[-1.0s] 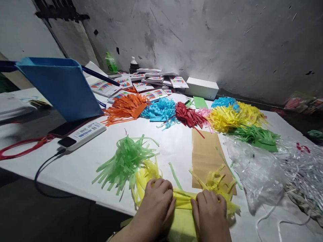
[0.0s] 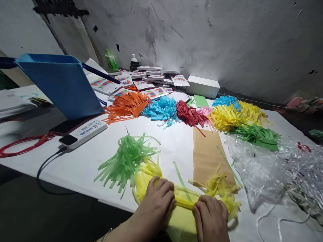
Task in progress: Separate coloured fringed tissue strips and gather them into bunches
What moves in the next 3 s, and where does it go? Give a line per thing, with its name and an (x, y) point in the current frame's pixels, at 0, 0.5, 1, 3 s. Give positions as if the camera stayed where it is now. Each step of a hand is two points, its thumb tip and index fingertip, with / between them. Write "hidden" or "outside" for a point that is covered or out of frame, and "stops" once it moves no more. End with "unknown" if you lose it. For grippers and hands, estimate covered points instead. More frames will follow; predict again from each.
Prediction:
left hand: (174, 195)/(174, 202) (180, 198)/(179, 202) (178, 196)/(179, 203) unknown
right hand: (200, 205)/(196, 209) (192, 206)/(186, 207) (189, 204)/(184, 207) unknown

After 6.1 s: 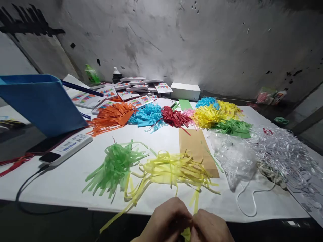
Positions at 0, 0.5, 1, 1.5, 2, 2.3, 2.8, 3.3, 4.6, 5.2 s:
yellow fringed tissue sheet: (188, 233) (182, 230) (147, 221) (98, 174) stops
yellow fringed tissue sheet: (172, 171) (172, 171) (172, 171) (174, 174) (175, 180) (175, 181) (173, 186) (177, 197) (177, 206) (177, 199)
left hand: (184, 220)/(188, 223) (182, 220)/(180, 225) (141, 190)/(144, 195) (153, 172)/(155, 177) (156, 169)/(158, 161) (168, 202)/(172, 193) (140, 170)/(142, 161) (169, 210)/(172, 215) (168, 208)/(168, 216) (164, 194)/(165, 199)

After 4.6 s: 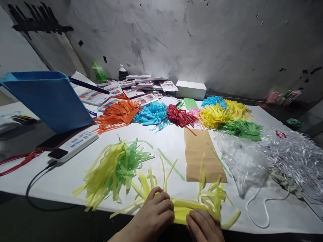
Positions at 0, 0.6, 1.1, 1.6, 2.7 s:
yellow fringed tissue sheet: (183, 210) (182, 202) (186, 202) (182, 210) (183, 218)
left hand: (174, 212)/(173, 219) (170, 196)/(170, 201) (179, 200)/(182, 201) (176, 204)/(175, 214) (172, 212)/(173, 218)
right hand: (193, 223)/(187, 219) (195, 197)/(194, 204) (194, 193)/(194, 201) (193, 216)/(186, 211) (196, 215)/(192, 222)

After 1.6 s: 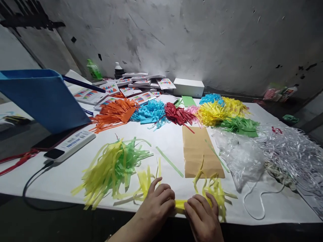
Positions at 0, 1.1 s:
yellow fringed tissue sheet: (180, 205) (181, 213)
left hand: (174, 200)/(174, 210) (171, 207)/(172, 213)
right hand: (191, 211)/(185, 207) (195, 210)/(191, 216)

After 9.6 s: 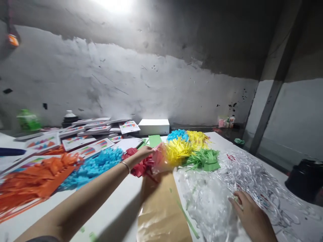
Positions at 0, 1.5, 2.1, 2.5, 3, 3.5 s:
stack of pink fringed tissue: (158, 157) outside outside outside outside outside
left hand: (157, 150)/(156, 149) outside outside outside outside outside
right hand: (230, 199)/(231, 198) outside outside outside outside outside

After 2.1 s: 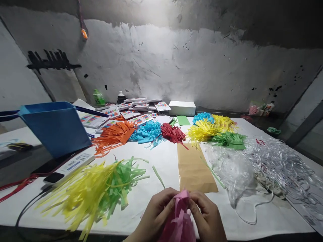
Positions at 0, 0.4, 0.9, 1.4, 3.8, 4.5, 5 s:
stack of pink fringed tissue: (180, 216) (180, 215) (181, 216) (180, 216) (184, 132) stops
pink fringed tissue sheet: hidden hidden hidden hidden hidden (196, 205) (188, 207)
left hand: (180, 197)/(185, 203) (182, 201)/(188, 203) (182, 211)/(179, 211) (176, 196)/(180, 196) (209, 158)/(208, 144) (186, 217)/(189, 199) (187, 172)/(190, 189)
right hand: (188, 201)/(183, 201) (187, 206)/(182, 203) (185, 207)/(189, 216) (188, 207)/(189, 215) unknown

